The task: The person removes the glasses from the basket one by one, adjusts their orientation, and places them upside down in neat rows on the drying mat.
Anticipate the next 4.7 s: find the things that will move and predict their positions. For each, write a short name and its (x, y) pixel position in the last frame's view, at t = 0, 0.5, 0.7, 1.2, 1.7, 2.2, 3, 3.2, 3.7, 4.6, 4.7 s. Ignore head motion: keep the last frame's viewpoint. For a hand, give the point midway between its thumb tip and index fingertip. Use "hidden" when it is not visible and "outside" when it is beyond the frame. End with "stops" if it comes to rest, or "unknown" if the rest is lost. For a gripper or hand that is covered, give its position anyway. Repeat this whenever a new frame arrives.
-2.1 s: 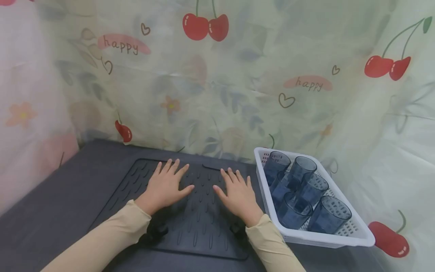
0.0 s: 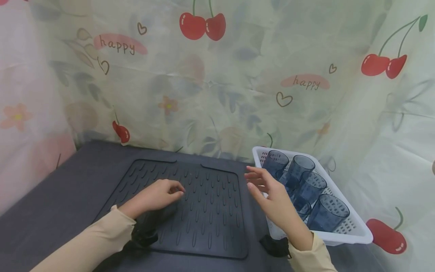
right hand: (246, 174) (280, 163) (290, 162) (313, 166) (324, 174) (324, 184) (323, 188) (322, 189) (322, 193) (323, 199) (323, 198)

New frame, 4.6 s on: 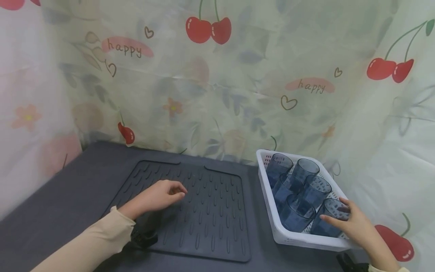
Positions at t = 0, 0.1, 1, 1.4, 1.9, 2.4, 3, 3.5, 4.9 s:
blue translucent drinking glass: (330, 218) (330, 219) (331, 218) (334, 216) (340, 210) (346, 203) (349, 192) (339, 186) (286, 183)
left hand: (187, 192) (187, 193) (187, 199) (188, 199) (187, 198) (187, 198) (185, 194) (186, 189) (193, 184)
right hand: (328, 203) (328, 203) (328, 202) (334, 199) (345, 192) (356, 187) (361, 181) (352, 175) (298, 172)

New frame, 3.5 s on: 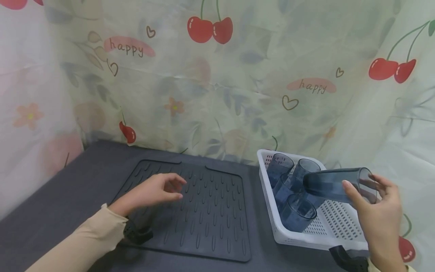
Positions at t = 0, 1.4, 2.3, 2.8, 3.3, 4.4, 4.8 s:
blue translucent drinking glass: (341, 185) (288, 182) (263, 186) (249, 188) (239, 191) (231, 194) (228, 194)
left hand: (187, 188) (194, 183) (202, 186) (206, 187) (210, 189) (215, 192) (214, 193)
right hand: (353, 176) (299, 172) (275, 177) (262, 179) (252, 182) (244, 183) (243, 184)

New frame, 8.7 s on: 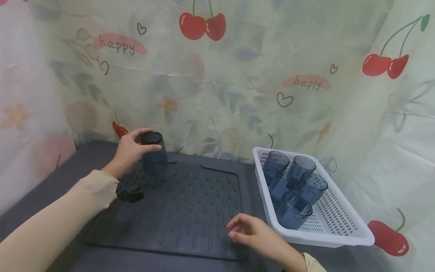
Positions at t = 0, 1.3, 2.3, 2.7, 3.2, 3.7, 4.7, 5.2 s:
blue translucent drinking glass: (154, 153) (152, 162) stops
left hand: (160, 136) (158, 146) stops
right hand: (228, 228) (229, 227) (226, 228) (228, 227) (231, 223) (239, 212) (282, 181) (299, 179)

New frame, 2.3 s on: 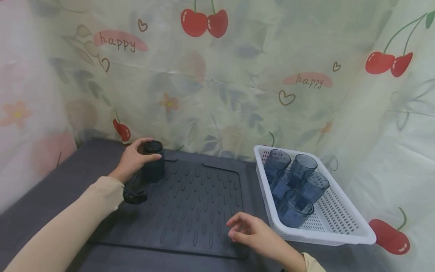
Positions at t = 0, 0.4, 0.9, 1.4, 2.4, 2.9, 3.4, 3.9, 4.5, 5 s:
right hand: (228, 227) (229, 225) (232, 221) (240, 211) (284, 179) (301, 177) (298, 181) (294, 185) (292, 188) (290, 191)

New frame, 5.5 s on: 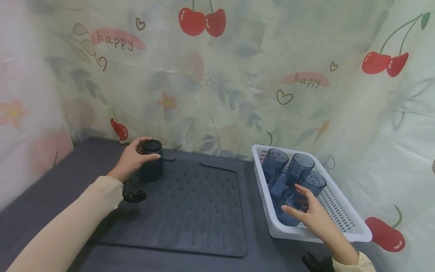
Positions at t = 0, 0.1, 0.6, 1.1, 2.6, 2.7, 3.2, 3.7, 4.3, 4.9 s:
blue translucent drinking glass: (292, 208) (292, 208) (291, 208) (292, 208) (291, 208) (291, 208) (293, 208) (296, 206) (299, 204) (304, 201)
right hand: (287, 192) (287, 193) (286, 195) (286, 197) (284, 198) (283, 198) (286, 197) (291, 194) (298, 190) (307, 185)

